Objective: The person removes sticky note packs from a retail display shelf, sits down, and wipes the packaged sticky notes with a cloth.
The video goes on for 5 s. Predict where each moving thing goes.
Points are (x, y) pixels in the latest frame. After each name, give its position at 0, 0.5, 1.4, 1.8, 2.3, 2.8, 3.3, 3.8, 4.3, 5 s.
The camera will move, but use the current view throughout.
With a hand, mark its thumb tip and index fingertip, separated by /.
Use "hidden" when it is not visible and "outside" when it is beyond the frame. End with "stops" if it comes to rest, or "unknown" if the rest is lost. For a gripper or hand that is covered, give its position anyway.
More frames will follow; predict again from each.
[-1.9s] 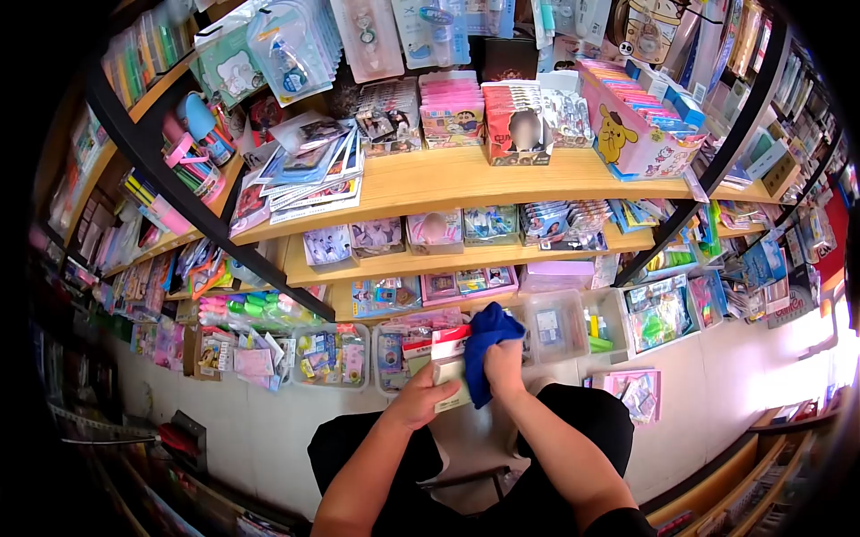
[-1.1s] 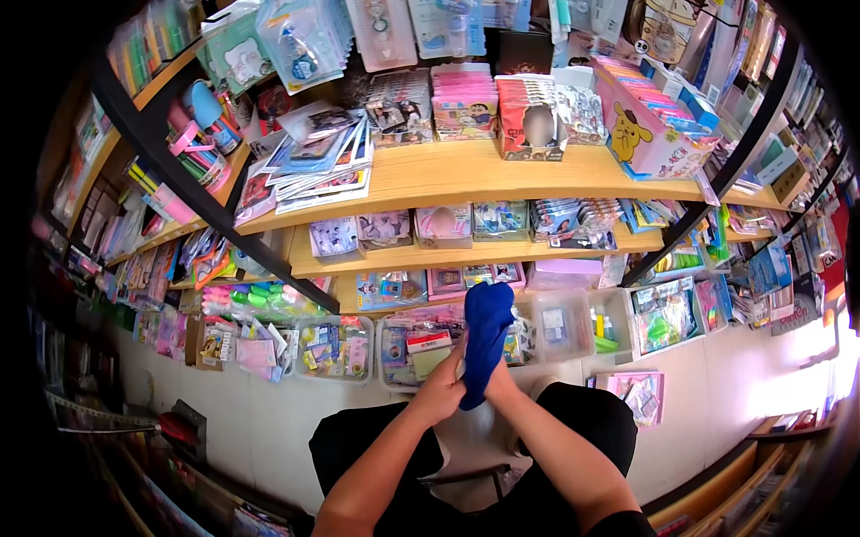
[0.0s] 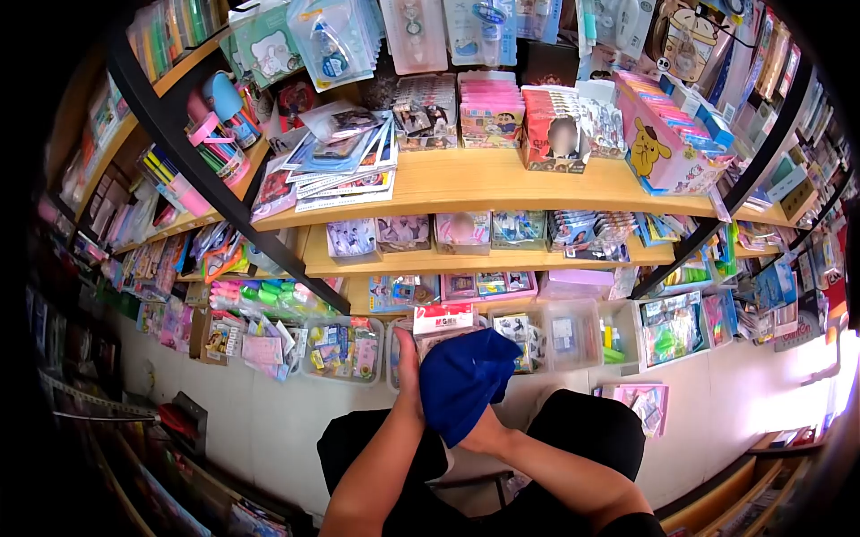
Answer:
blue cloth: (465, 379) (534, 341) (522, 343) (557, 348) (498, 342) (483, 348) (471, 351) (526, 363) (513, 363) (477, 363)
green sticky note pack: (445, 329) (475, 379) (494, 409) (486, 395) (491, 402) (473, 394) (474, 396) (467, 371) (464, 372) (469, 399)
left hand: (399, 327)/(471, 326) (450, 373)/(480, 348) (492, 422)/(505, 384) (487, 398)/(494, 354) (498, 405)/(503, 382) (481, 380)/(486, 359) (477, 383)/(481, 359) (454, 375)/(462, 340) (447, 372)/(459, 345) (481, 385)/(487, 362)
right hand: (435, 414)/(430, 385) (537, 308)/(522, 304) (525, 333)/(516, 329) (529, 340)/(528, 342) (515, 325)/(516, 332) (480, 363)/(487, 352) (473, 367)/(479, 356) (531, 330)/(540, 327) (507, 335)/(513, 331) (467, 365)/(472, 357)

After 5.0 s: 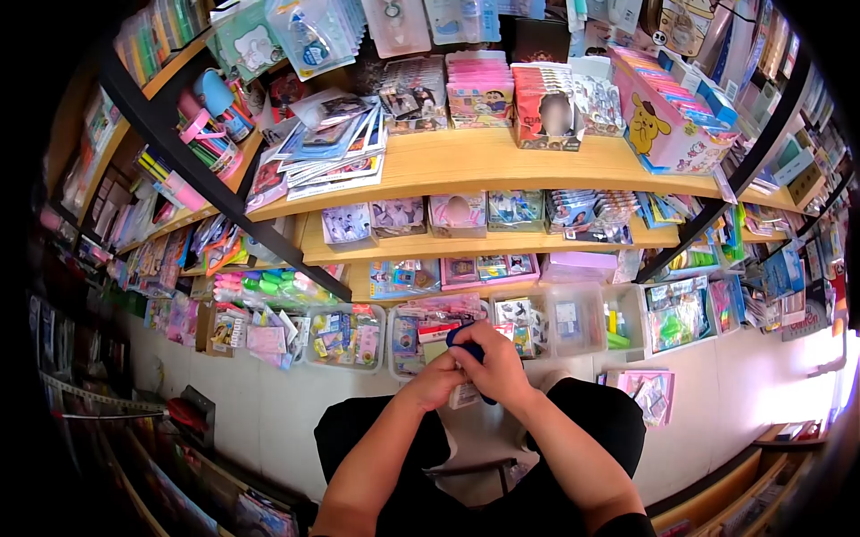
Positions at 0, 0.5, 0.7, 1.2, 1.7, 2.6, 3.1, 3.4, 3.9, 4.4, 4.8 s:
blue cloth: (469, 349) (494, 327) (486, 356) (481, 335) (505, 343) (509, 304) (516, 339) (512, 335) (510, 338) (513, 337) (496, 325)
green sticky note pack: (464, 385) (458, 352) (455, 335) (429, 328) (440, 337) (463, 308) (463, 172) (451, 170) (452, 158) stops
left hand: (475, 371)/(482, 348) (440, 343)/(461, 331) (428, 326)/(450, 320) (389, 313)/(418, 296) (401, 322)/(429, 296) (465, 341)/(455, 304) (444, 186)/(447, 171) (455, 198)/(449, 186) (446, 226)/(444, 223) (438, 360)/(410, 362) (448, 355)/(420, 352)
right hand: (459, 350)/(464, 343) (488, 335)/(498, 325) (445, 372)/(445, 355) (477, 355)/(481, 343) (515, 314)/(518, 308) (490, 335)/(490, 317) (511, 315)/(534, 297) (503, 315)/(524, 298) (507, 309)/(523, 296) (540, 297)/(540, 298) (523, 296)/(521, 297)

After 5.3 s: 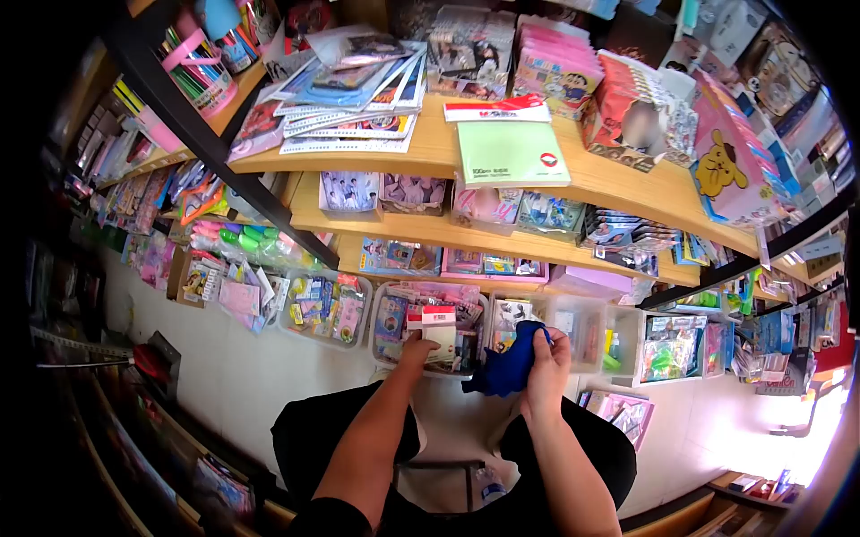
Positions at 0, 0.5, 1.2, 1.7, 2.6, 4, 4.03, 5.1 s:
blue cloth: (509, 364) (473, 332) (471, 318) (456, 360) (441, 322) (476, 343) (483, 342) (506, 341)
green sticky note pack: (433, 334) (429, 340) (418, 322) (405, 318) (469, 321) (491, 365) (480, 376) (486, 388)
left hand: (438, 342)/(432, 333) (393, 323)/(443, 321) (377, 310)/(424, 295) (385, 320)/(421, 298) (451, 357)/(454, 322) (483, 398)/(487, 370) (486, 400)/(488, 370) (485, 400)/(492, 358)
right hand: (541, 332)/(543, 331) (461, 378)/(475, 340) (427, 375)/(457, 325) (441, 369)/(475, 325) (464, 357)/(451, 330) (474, 367)/(473, 356) (479, 363)/(479, 352) (502, 347)/(502, 339)

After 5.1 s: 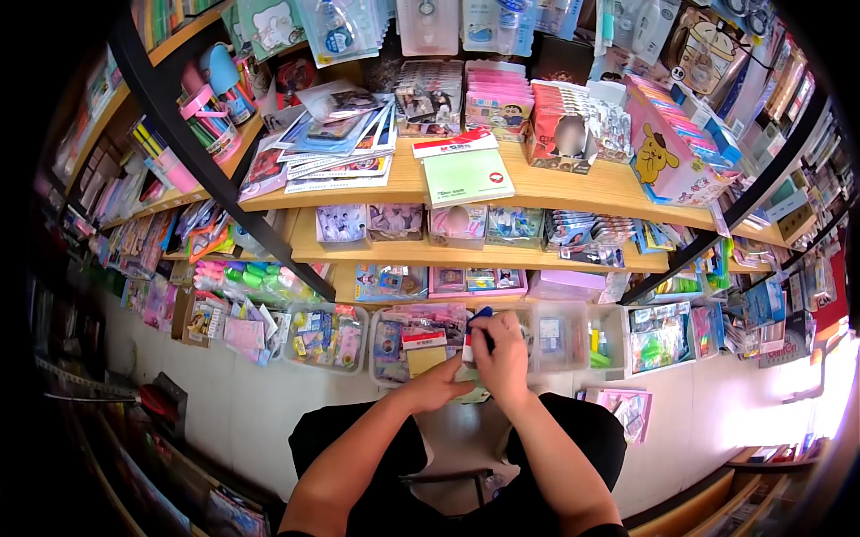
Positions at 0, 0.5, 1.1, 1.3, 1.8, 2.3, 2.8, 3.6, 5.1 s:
blue cloth: (481, 326) (486, 330) (488, 333) (495, 357) (507, 357) (516, 358) (493, 341) (463, 325) (473, 382)
green sticky note pack: (472, 373) (459, 358) (454, 352) (455, 352) (459, 352) (461, 351) (462, 359) (456, 367) (455, 316)
left hand: (474, 385)/(475, 349) (467, 371)/(469, 345) (446, 366)/(457, 341) (445, 366)/(456, 340) (441, 365)/(455, 339) (438, 363)/(454, 341) (454, 369)/(466, 347) (460, 368)/(468, 348) (434, 335)/(424, 295)
right hand: (479, 332)/(478, 325) (478, 340)/(479, 333) (484, 339)/(486, 331) (492, 329)/(496, 323) (513, 331)/(515, 327) (536, 315)/(537, 313) (491, 332)/(495, 326) (460, 339)/(461, 330) (461, 342)/(473, 327)

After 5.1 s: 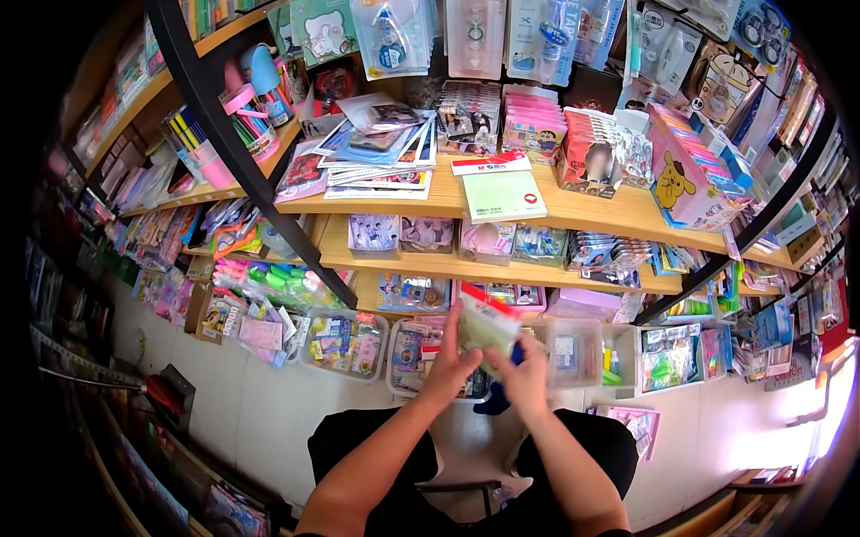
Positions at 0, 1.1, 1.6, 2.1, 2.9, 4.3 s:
blue cloth: (499, 389) (475, 332) (457, 348) (478, 342) (509, 356) (517, 369)
green sticky note pack: (486, 326) (478, 355) (484, 359) (472, 366) (465, 350) (470, 346)
left hand: (468, 343)/(457, 305) (431, 327)/(491, 332) (474, 388)/(483, 362) (485, 390)/(494, 364) (459, 362)/(471, 332) (449, 342)/(470, 331)
right hand: (489, 351)/(502, 338) (486, 371)/(470, 347) (483, 382)/(460, 366) (499, 370)/(479, 347) (522, 351)/(515, 328) (532, 340)/(528, 330)

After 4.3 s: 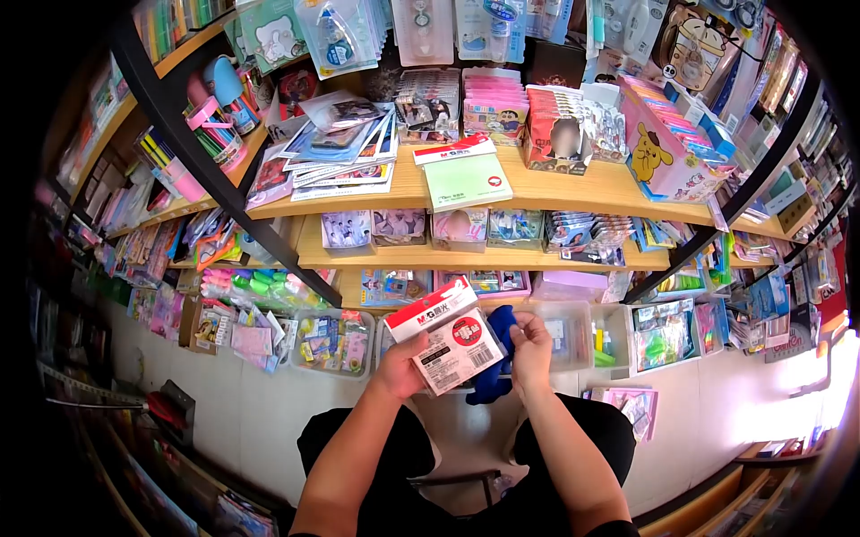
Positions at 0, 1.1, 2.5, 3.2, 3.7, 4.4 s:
blue cloth: (497, 357) (478, 342) (439, 344) (472, 375) (514, 347) (509, 337)
green sticky note pack: (447, 337) (493, 313) (475, 176) (458, 169) stops
yellow sticky note pack: hidden (430, 357) (430, 357) (430, 357) (430, 357) (442, 345)
left hand: (422, 334)/(444, 321) (501, 393)/(497, 341) (427, 323)/(445, 317) (451, 339)/(467, 337) (435, 368)/(416, 371) (442, 358)/(441, 351)
right hand: (511, 326)/(505, 316) (526, 316)/(494, 307) (497, 176)/(492, 164) (491, 341)/(489, 345) (537, 316)/(543, 317) (528, 308)/(529, 310)

